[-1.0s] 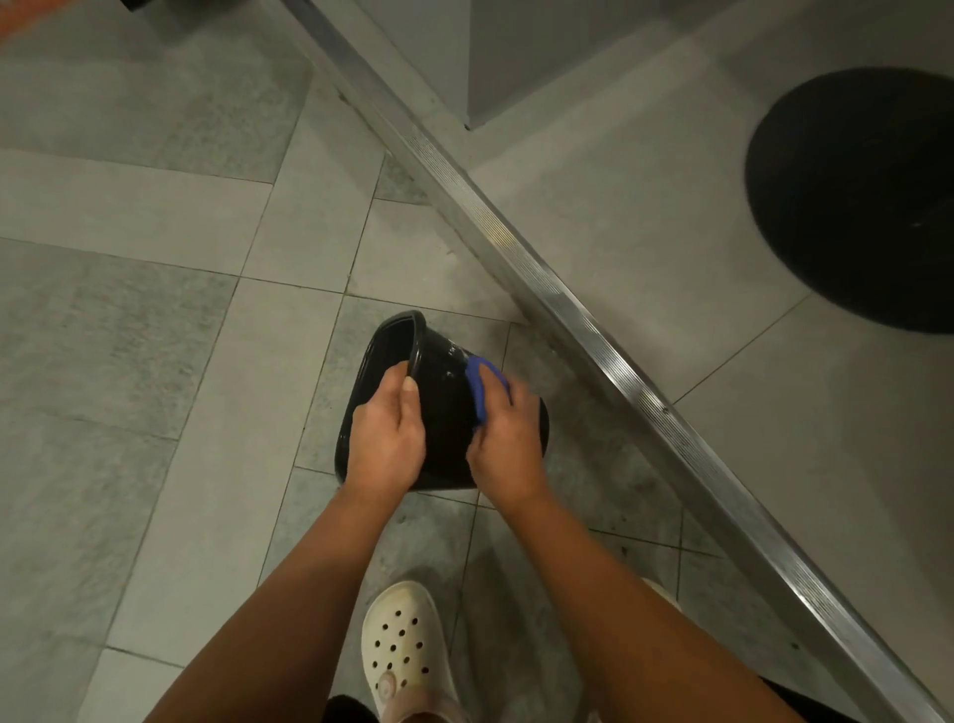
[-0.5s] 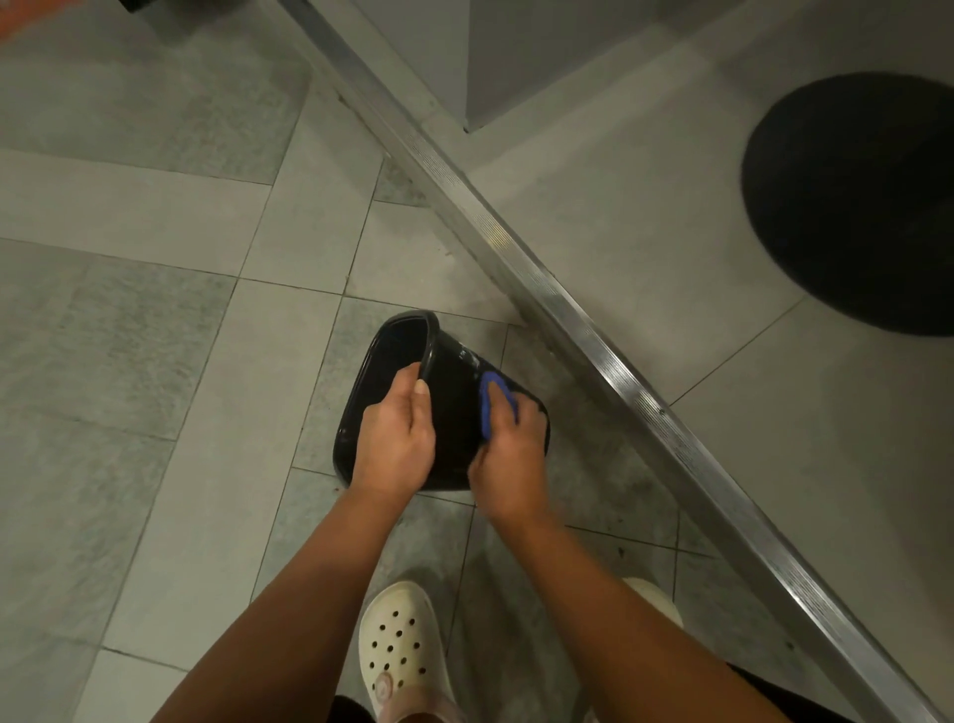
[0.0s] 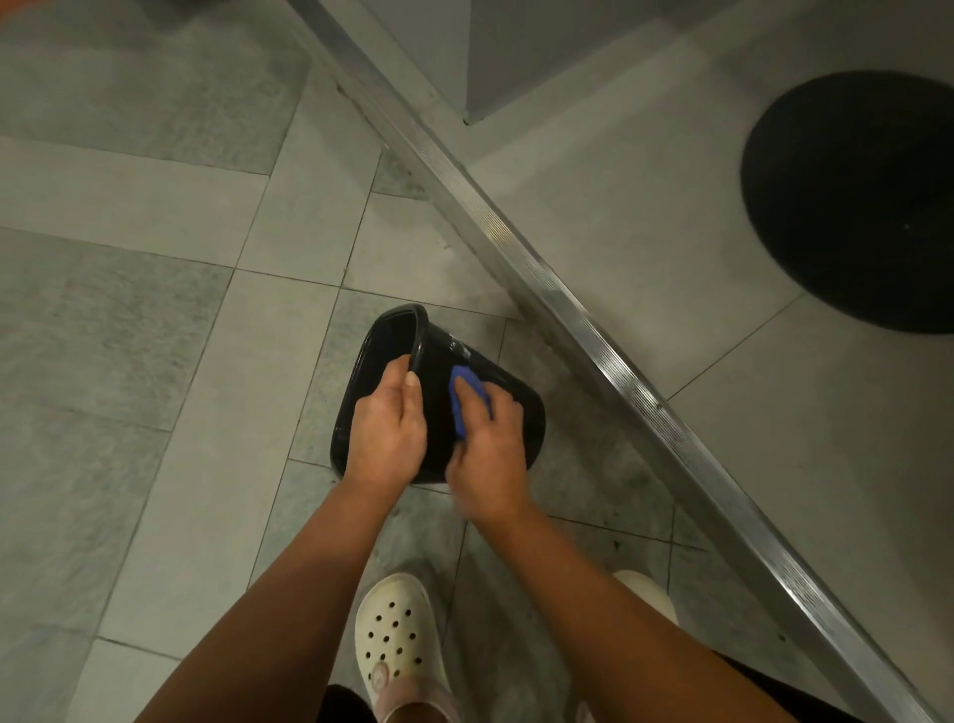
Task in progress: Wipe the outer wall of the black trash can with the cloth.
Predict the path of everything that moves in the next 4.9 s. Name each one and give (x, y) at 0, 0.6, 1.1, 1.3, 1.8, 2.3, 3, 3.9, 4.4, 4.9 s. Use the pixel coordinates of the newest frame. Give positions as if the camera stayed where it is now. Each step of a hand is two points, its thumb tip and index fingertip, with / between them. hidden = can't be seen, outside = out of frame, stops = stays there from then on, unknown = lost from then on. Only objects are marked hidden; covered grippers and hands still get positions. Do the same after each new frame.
black trash can: (435, 402) (432, 417) (435, 415) (434, 419) (434, 418) (439, 413) (442, 422) stops
blue cloth: (464, 395) (483, 412) (501, 403) (458, 404) (461, 388) (483, 398) (482, 417) (478, 400) (505, 415) (525, 417)
left hand: (410, 369)/(423, 355) (408, 342)/(429, 378) (429, 357)/(441, 400) (425, 360)/(438, 400) (425, 366)/(431, 402) (428, 363)/(438, 383) (424, 357)/(440, 412) (429, 370)/(442, 410) (421, 367)/(434, 410) (420, 364)/(431, 408)
right hand: (460, 437)/(464, 376) (475, 449)/(493, 391) (496, 433)/(512, 378) (457, 442)/(466, 379) (471, 422)/(466, 362) (475, 437)/(488, 374) (476, 454)/(492, 392) (486, 440)/(482, 378) (501, 449)/(515, 388) (516, 452)/(537, 396)

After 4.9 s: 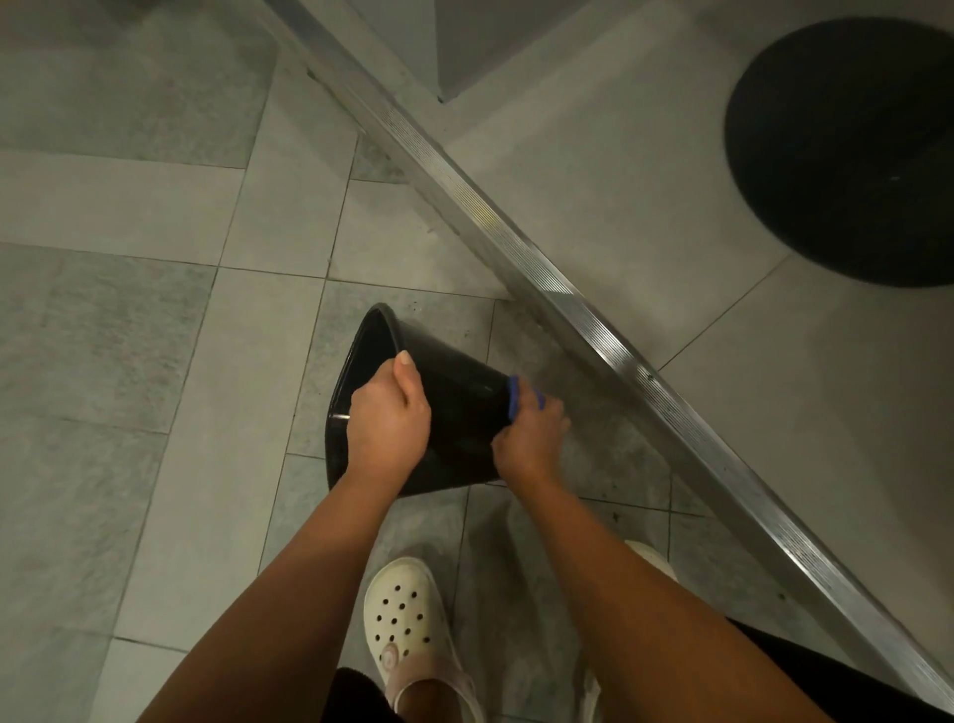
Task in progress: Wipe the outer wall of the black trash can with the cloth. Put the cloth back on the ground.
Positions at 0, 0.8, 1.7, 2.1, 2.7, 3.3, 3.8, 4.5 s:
black trash can: (435, 407) (427, 414) (427, 392) (417, 375) (408, 367) (367, 355) (381, 371) (386, 375)
blue cloth: (516, 397) (485, 403) (536, 412) (523, 404) (512, 421) (481, 401) (519, 406) (579, 376)
left hand: (403, 350)/(417, 393) (377, 341)/(399, 382) (394, 349)/(413, 346) (402, 332)/(412, 365) (413, 337)/(410, 356) (464, 383)/(447, 381) (489, 403)/(469, 399) (528, 355)/(484, 330)
right hand: (508, 432)/(526, 375) (463, 451)/(491, 379) (534, 414)/(540, 382) (524, 402)/(518, 372) (517, 423)/(510, 389) (468, 404)/(460, 376) (518, 409)/(524, 379) (586, 359)/(585, 350)

